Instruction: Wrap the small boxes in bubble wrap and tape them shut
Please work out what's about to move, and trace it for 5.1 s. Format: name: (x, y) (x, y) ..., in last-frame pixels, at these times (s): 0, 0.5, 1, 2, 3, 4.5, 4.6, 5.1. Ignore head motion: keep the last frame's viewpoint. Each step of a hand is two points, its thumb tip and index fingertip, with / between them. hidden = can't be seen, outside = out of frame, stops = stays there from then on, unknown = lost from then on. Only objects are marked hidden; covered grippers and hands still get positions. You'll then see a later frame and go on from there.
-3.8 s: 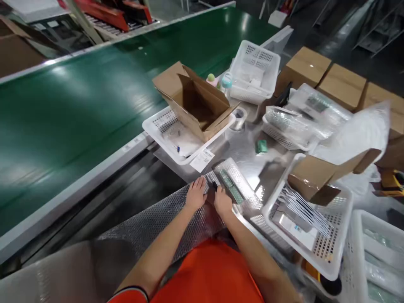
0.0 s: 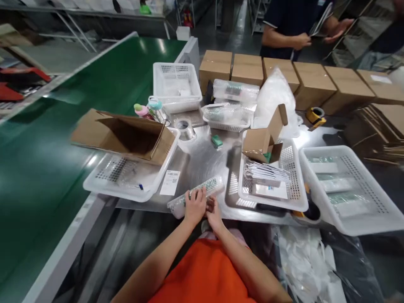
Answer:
yellow tape dispenser: (307, 209) (308, 211) (302, 246) (218, 201) (222, 213) (196, 211) (199, 222) (208, 253)
left hand: (204, 200)/(206, 189) (200, 207)/(207, 196) (200, 206)/(206, 198) (194, 198)/(196, 188) (200, 205)/(202, 188) (186, 205)/(185, 196) (186, 205)/(184, 198) (191, 208)/(184, 200)
right hand: (204, 211)/(208, 198) (302, 223)/(308, 217) (299, 261)/(297, 262) (218, 208)/(218, 214) (227, 205)/(232, 216) (191, 216)/(194, 227) (194, 232)/(196, 240) (204, 264)/(204, 273)

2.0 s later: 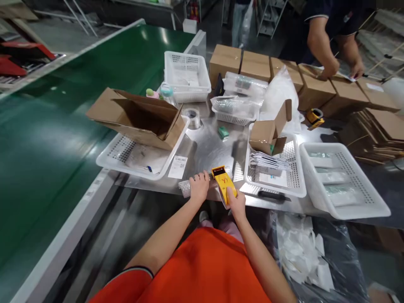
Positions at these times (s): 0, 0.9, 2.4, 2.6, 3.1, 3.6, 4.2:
bubble-wrapped bundle of white and green boxes: (201, 183) (205, 184) (210, 178) (208, 177) (207, 180) (208, 180) (204, 184)
yellow tape dispenser: (224, 185) (229, 196) (198, 192) (201, 201) (208, 226) (259, 226) (318, 226)
left hand: (204, 180)/(205, 171) (208, 187)/(211, 172) (194, 187)/(193, 179) (194, 187)/(192, 180) (199, 190)/(192, 182) (191, 191)/(192, 180) (217, 186)/(214, 173)
right hand: (228, 187)/(227, 194) (235, 187)/(238, 197) (205, 191)/(206, 202) (209, 203)/(208, 213) (217, 231)/(215, 240) unknown

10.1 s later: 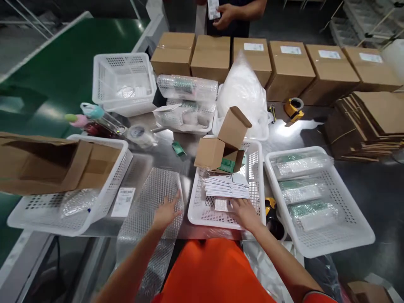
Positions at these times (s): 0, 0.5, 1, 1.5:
long bubble wrap sheet: (148, 227) (151, 229) (138, 241) (130, 251)
small white box: (227, 205) (230, 205) (233, 206) (155, 189)
left hand: (179, 210)/(176, 194) (171, 203)/(172, 192) (165, 215)/(165, 198) (165, 215)/(160, 196)
right hand: (231, 212)/(229, 203) (237, 211)/(234, 199) (241, 213)/(237, 204) (159, 198)/(161, 186)

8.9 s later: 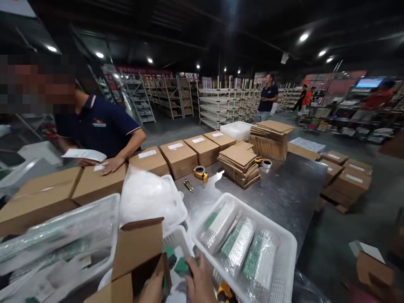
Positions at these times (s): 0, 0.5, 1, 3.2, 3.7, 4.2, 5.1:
small green box: hidden (169, 254) outside outside outside outside outside
small green box: (183, 266) (182, 270) (181, 275) outside outside outside outside

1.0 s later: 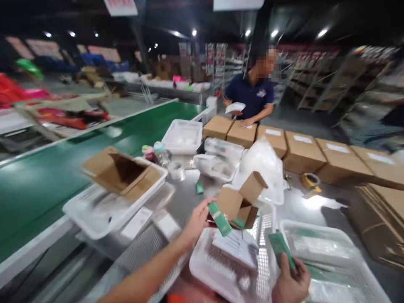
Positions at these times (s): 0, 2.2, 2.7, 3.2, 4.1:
small white box: (167, 225) (152, 219) stops
small green box: (220, 219) (158, 236) (158, 237) (157, 236) (154, 234)
small green box: (282, 251) (162, 249) (167, 253) (165, 248) (165, 249)
left hand: (209, 208)/(214, 204) (161, 246)/(160, 249) (166, 244)/(162, 247) unknown
right hand: (283, 254)/(291, 261) (162, 243)/(173, 225) (166, 249)/(172, 227) (163, 257)/(171, 225) (166, 260)/(169, 229)

